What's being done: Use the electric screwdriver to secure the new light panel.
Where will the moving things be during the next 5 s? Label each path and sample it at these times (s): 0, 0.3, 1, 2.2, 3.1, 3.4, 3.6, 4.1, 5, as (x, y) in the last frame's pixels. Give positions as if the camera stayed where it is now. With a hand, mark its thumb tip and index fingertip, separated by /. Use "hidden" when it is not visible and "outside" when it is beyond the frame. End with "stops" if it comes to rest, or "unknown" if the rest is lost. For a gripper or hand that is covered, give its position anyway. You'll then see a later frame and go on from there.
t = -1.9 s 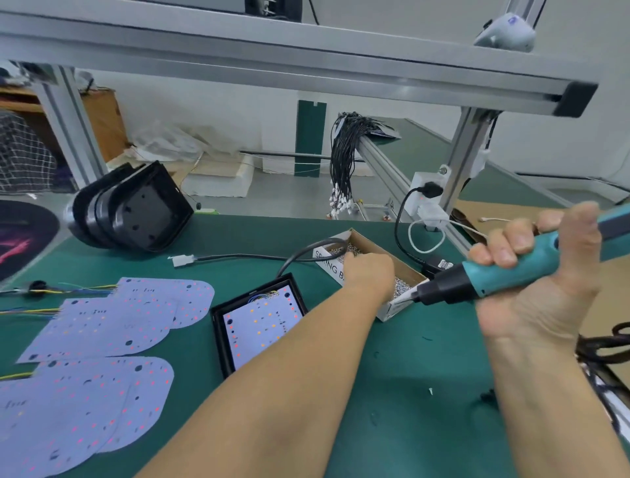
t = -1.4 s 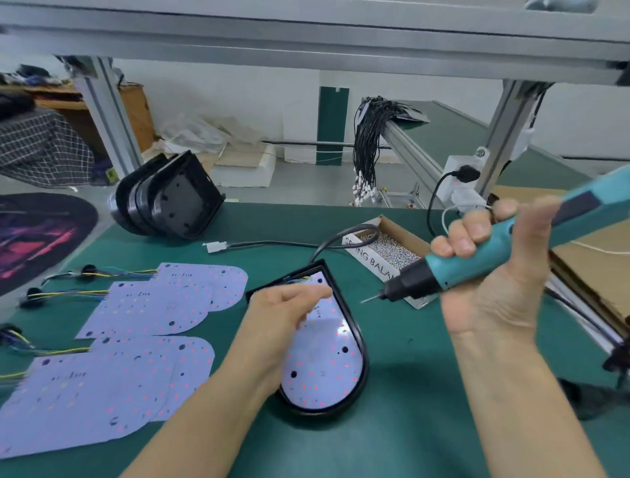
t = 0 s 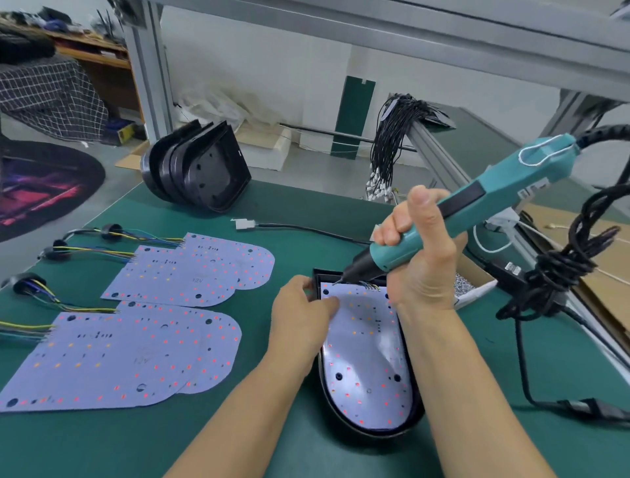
teal electric screwdriver: (458, 209) (466, 211) (460, 206) (419, 338) stops
assembled black LED lamp with cable: (366, 353) (375, 351) (376, 352) (313, 269) (492, 309) (575, 272) (607, 245) (613, 266) outside
left hand: (332, 305)/(331, 293) (341, 295)/(338, 285) (342, 295)/(340, 283) (273, 234)/(277, 224) unknown
right hand: (411, 189)/(420, 216) (415, 189)/(426, 217) (401, 196)/(421, 216) (390, 299)/(416, 328) (475, 279)/(448, 257) (540, 257)/(514, 237) (589, 237)/(585, 220) (573, 257)/(590, 254) outside

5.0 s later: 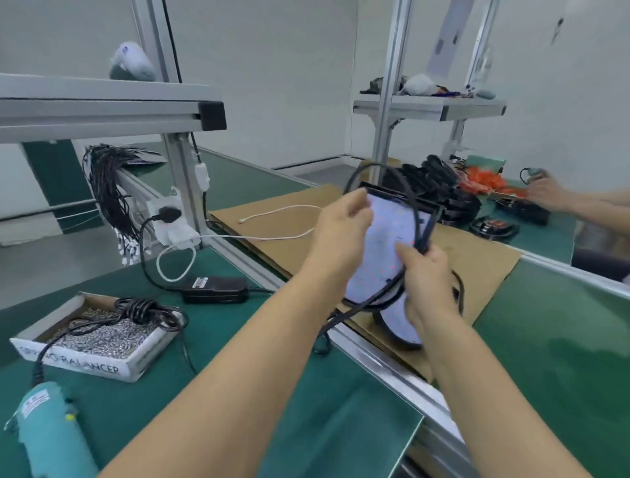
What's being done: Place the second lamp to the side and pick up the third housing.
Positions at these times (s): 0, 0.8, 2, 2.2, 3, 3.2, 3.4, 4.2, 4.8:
assembled black LED lamp with cable: (386, 248) (444, 279) (473, 302) hidden hidden hidden hidden hidden hidden
left hand: (370, 216)/(382, 200) (388, 357)/(384, 338) (238, 371)/(232, 323) (159, 408)/(143, 353) outside unknown
right hand: (397, 242)/(398, 245) (473, 280)/(490, 258) (255, 312)/(254, 281) (153, 371)/(154, 323) outside outside outside outside unknown

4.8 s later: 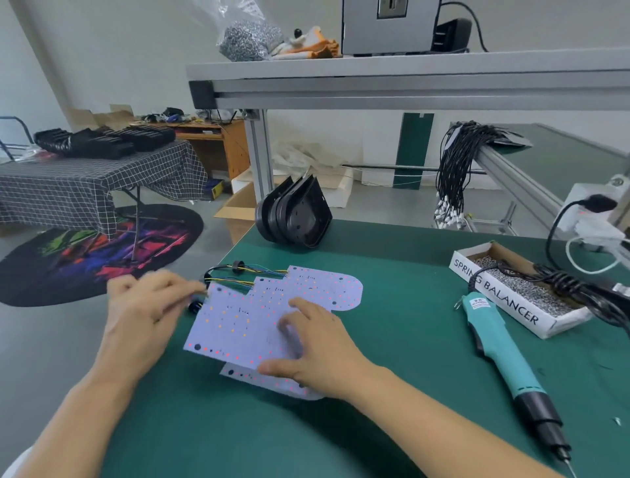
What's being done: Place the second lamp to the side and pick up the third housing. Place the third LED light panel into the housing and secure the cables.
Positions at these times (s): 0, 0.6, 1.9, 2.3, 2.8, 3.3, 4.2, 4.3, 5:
white LED panel with cable: (246, 330) (479, 336) (582, 279) (528, 282) (453, 312) (430, 352) (458, 331) (465, 315) (511, 410)
black plastic lamp housing: (309, 213) (309, 213) (326, 221) (322, 252) (417, 351) (408, 361) (410, 346) (409, 333) (294, 255)
left hand: (188, 293)/(206, 291) (244, 263)/(263, 267) (300, 212)/(292, 215) (310, 285)/(316, 270) (428, 417)/(431, 364) (383, 297)/(418, 303) (401, 291)/(410, 293) (401, 283)/(418, 288) (280, 230)/(292, 234)
right hand: (258, 362)/(275, 313) (459, 280)/(455, 281) outside/(624, 255) (561, 265)/(554, 253) (463, 266)/(447, 264) (435, 311)/(425, 309) (472, 311)/(460, 299) (488, 294)/(463, 284) (474, 343)/(482, 342)

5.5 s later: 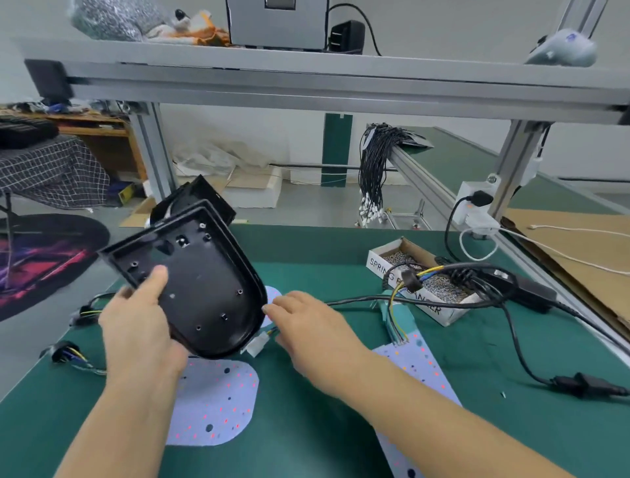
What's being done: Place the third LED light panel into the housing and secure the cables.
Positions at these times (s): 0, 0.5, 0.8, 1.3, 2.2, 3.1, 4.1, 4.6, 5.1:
white LED panel with cable: (418, 389) (418, 389) (418, 389) (418, 389) (418, 389) (409, 309) (365, 438) stops
black plastic lamp housing: (192, 283) (178, 258) (268, 297) (315, 331) (330, 295) (282, 275) (286, 258) (351, 305) (381, 334)
left hand: (165, 262)/(164, 266) (154, 265)/(144, 271) (236, 275)/(213, 253) (284, 304)/(285, 270) (319, 293)/(312, 258) (251, 253)/(248, 244) (254, 233)/(251, 216) (331, 274)/(334, 250) (361, 306)/(367, 279)
right hand: (282, 328)/(267, 307) (312, 272)/(306, 269) (297, 261)/(293, 269) (312, 282)/(319, 297) (323, 266)/(318, 263) (444, 220)/(453, 193) (395, 249)/(388, 230) (330, 259)/(339, 277) (369, 287)/(378, 320)

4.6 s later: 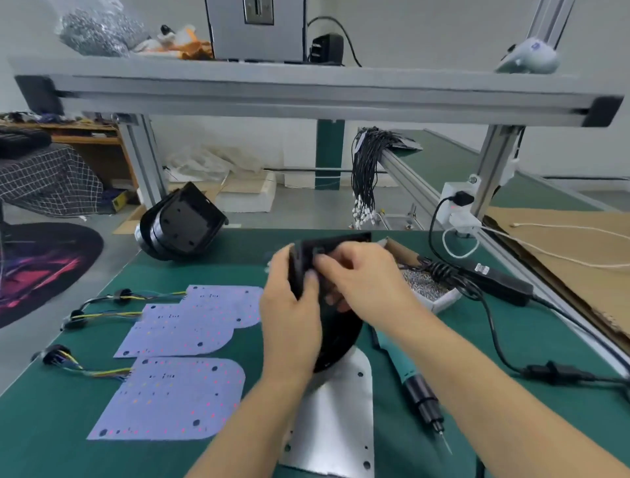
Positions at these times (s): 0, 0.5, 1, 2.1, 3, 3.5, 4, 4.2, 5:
white LED panel with cable: (335, 419) (335, 419) (349, 405) (337, 387) hidden hidden (345, 376) (334, 379) (329, 381)
black plastic lamp housing: (330, 301) (354, 326) (353, 321) (285, 287) (309, 285) (317, 299) (304, 310) (302, 310) (285, 334)
left hand: (311, 272)/(313, 249) (336, 300)/(341, 275) (338, 308)/(350, 280) (260, 269)/(263, 237) (300, 334)/(312, 253) (312, 335)/(319, 262) (293, 335)/(302, 264) (297, 338)/(305, 273) (277, 339)/(284, 282)
right hand: (309, 257)/(318, 274) (343, 282)/(351, 312) (341, 303)/(335, 332) (331, 331)/(332, 345) (312, 270)/(300, 269) (317, 281)/(305, 272) (307, 272)/(299, 272) (308, 271)/(311, 283) (299, 291)/(272, 282)

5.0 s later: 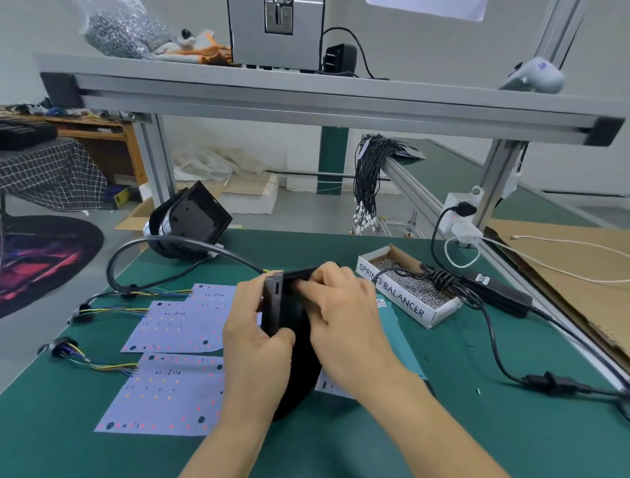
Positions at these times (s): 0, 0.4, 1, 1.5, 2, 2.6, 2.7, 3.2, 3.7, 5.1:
white LED panel with cable: (335, 382) (345, 369) (359, 406) (373, 408) (365, 409) (357, 389) (350, 374) (329, 348) (339, 372) (335, 382)
black plastic lamp housing: (293, 335) (307, 310) (327, 331) (350, 358) (326, 373) (317, 391) (318, 384) (333, 364) (337, 374) (336, 385)
left hand: (286, 339)/(295, 284) (293, 339)/(314, 280) (312, 316)/(319, 283) (332, 338)/(350, 306) (312, 317)/(319, 320) (283, 304)/(312, 323) (285, 303)/(313, 318) (285, 298)/(320, 300) (315, 302)/(322, 302) (308, 308)/(324, 314)
right hand: (308, 293)/(282, 284) (315, 304)/(301, 304) (348, 260)/(346, 294) (322, 287)/(313, 307) (365, 285)/(362, 297) (383, 364)/(383, 376) (381, 350)/(376, 358) (370, 340)/(363, 344) (363, 316)/(367, 304) (354, 324)/(348, 315)

